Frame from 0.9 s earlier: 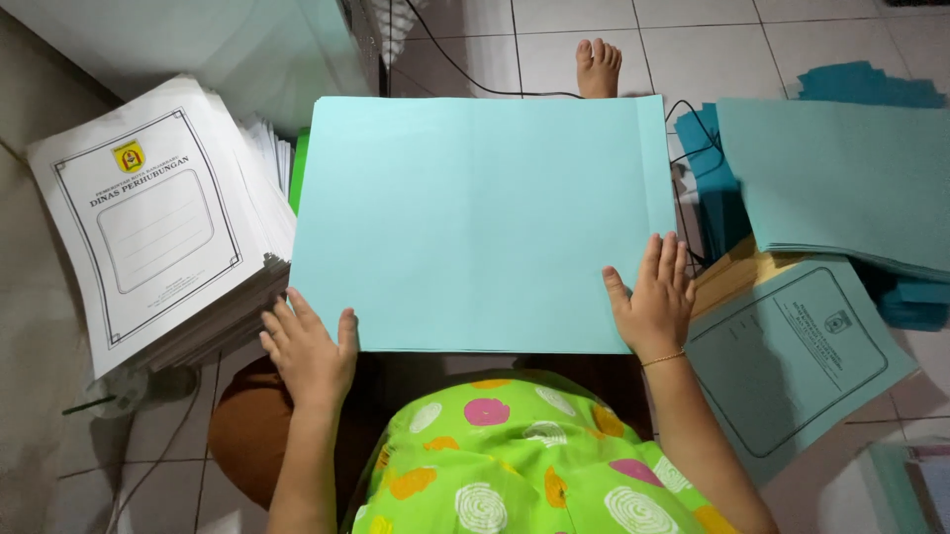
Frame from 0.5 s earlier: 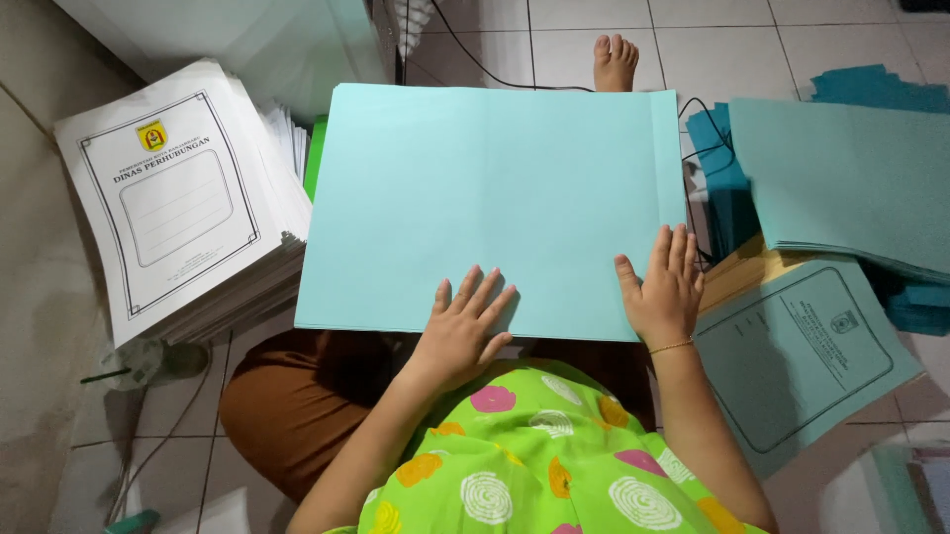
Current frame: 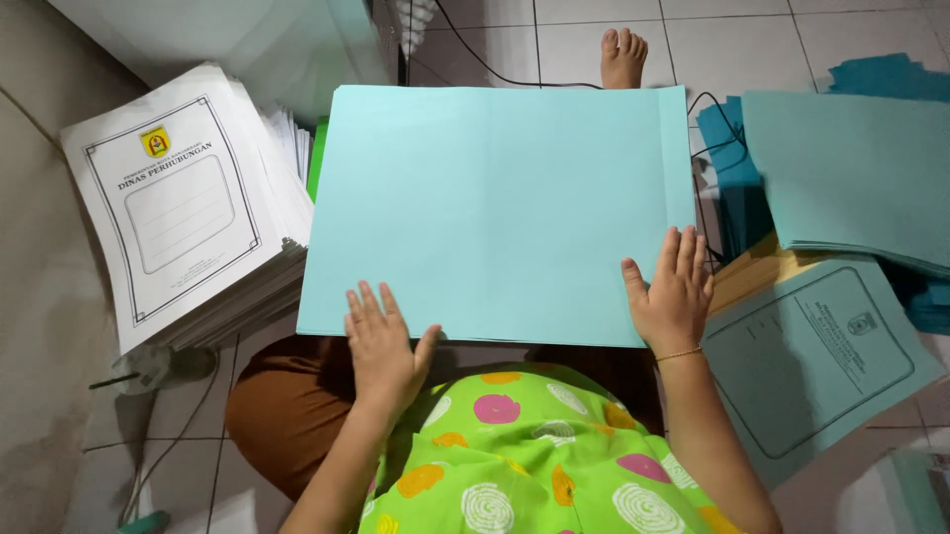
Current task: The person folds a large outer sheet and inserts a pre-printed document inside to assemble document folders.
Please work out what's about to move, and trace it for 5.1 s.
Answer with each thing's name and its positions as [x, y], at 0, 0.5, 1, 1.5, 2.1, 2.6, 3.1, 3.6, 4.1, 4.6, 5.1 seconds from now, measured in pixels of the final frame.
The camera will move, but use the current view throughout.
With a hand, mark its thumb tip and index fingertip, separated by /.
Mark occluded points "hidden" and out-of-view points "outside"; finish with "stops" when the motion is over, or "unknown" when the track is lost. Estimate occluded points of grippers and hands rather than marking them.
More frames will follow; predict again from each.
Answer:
left hand: [439, 330]/[387, 291] [526, 150]/[496, 109] [512, 349]/[515, 283] [552, 206]/[523, 163] [399, 298]/[347, 275] [389, 309]/[340, 279] [527, 288]/[508, 229] [545, 273]/[527, 212] [533, 145]/[504, 107] [469, 313]/[444, 263] [499, 332]/[468, 277]

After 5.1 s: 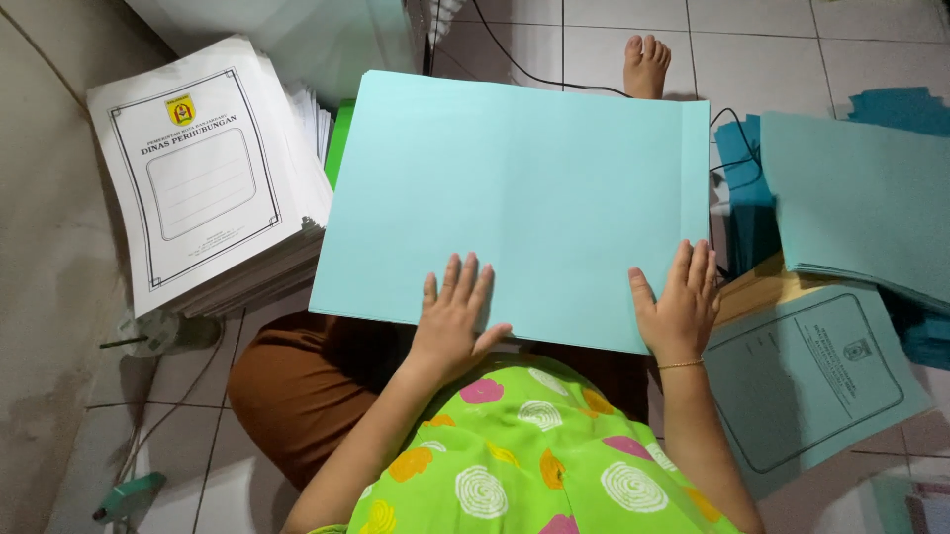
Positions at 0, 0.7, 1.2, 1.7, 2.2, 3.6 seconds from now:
left hand: [506, 324]/[480, 268] [527, 354]/[512, 280] [551, 188]/[532, 132] [523, 224]/[533, 171] [530, 294]/[510, 242] [534, 342]/[529, 291]
right hand: [632, 270]/[685, 244] [633, 270]/[687, 243] [633, 274]/[686, 247] [632, 273]/[685, 246] [631, 275]/[684, 246] [689, 278]/[708, 254]

